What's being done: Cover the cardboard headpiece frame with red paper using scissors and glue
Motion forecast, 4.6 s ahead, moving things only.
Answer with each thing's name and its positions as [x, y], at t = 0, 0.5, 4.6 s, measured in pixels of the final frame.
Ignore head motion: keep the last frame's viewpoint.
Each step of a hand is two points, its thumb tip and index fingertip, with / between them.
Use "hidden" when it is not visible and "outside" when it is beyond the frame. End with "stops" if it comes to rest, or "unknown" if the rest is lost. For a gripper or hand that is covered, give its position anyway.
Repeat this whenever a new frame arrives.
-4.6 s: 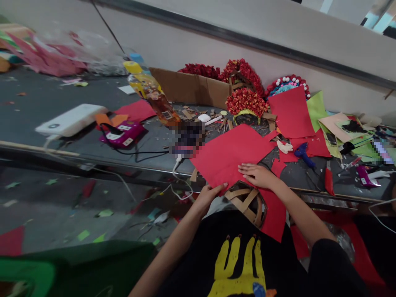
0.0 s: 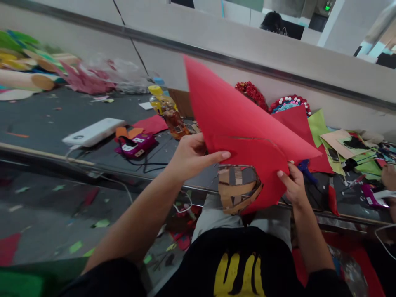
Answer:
cardboard headpiece frame with red paper: [249, 153] [249, 171] [252, 178]
left hand: [233, 153]/[230, 145] [238, 167]/[239, 153] [237, 162]/[234, 158]
right hand: [276, 172]/[274, 169] [272, 185]/[271, 173] [266, 181]/[263, 171]

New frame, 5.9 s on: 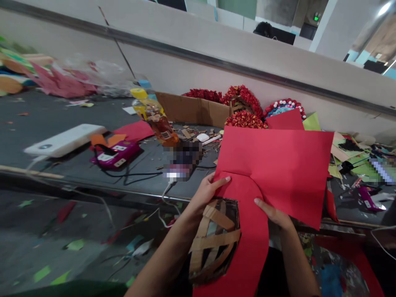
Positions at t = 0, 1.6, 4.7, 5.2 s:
cardboard headpiece frame with red paper: [249, 198] [250, 199] [230, 163] [251, 171]
left hand: [233, 178]/[230, 174] [234, 184]/[232, 179] [222, 203]/[226, 207] [248, 210]/[258, 219]
right hand: [258, 202]/[259, 189] [257, 198]/[255, 200] [300, 208]/[296, 205] [267, 210]/[261, 205]

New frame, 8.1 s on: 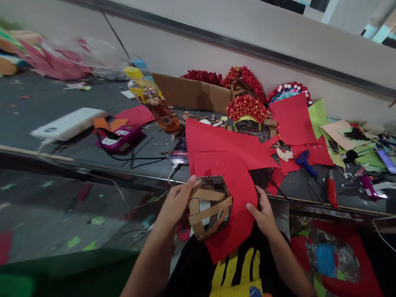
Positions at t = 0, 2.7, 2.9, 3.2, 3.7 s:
loose red paper sheet: [293, 120] [293, 120] [293, 120] [293, 120] [313, 109]
right hand: [248, 205]/[252, 187] [268, 175]/[265, 168] [282, 172]/[280, 169] [287, 144]/[288, 142] [349, 91]/[349, 93]

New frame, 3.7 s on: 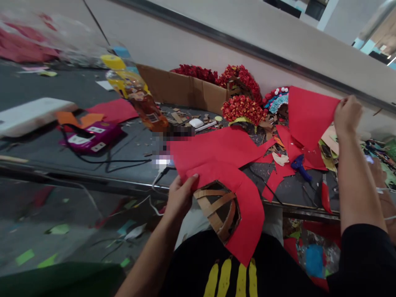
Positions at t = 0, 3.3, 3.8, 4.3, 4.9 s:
cardboard headpiece frame with red paper: [226, 180] [241, 180] [238, 176] [241, 184] [239, 185]
red-handled scissors: hidden hidden hidden [305, 178] [283, 223]
left hand: [199, 174]/[196, 172] [216, 173]/[212, 172] [216, 172]/[215, 169] [218, 174]/[218, 170] [213, 174]/[210, 165]
right hand: [345, 101]/[344, 102] [303, 141]/[304, 142] [302, 139]/[301, 136] [296, 181]/[292, 177] [278, 231]/[278, 209]

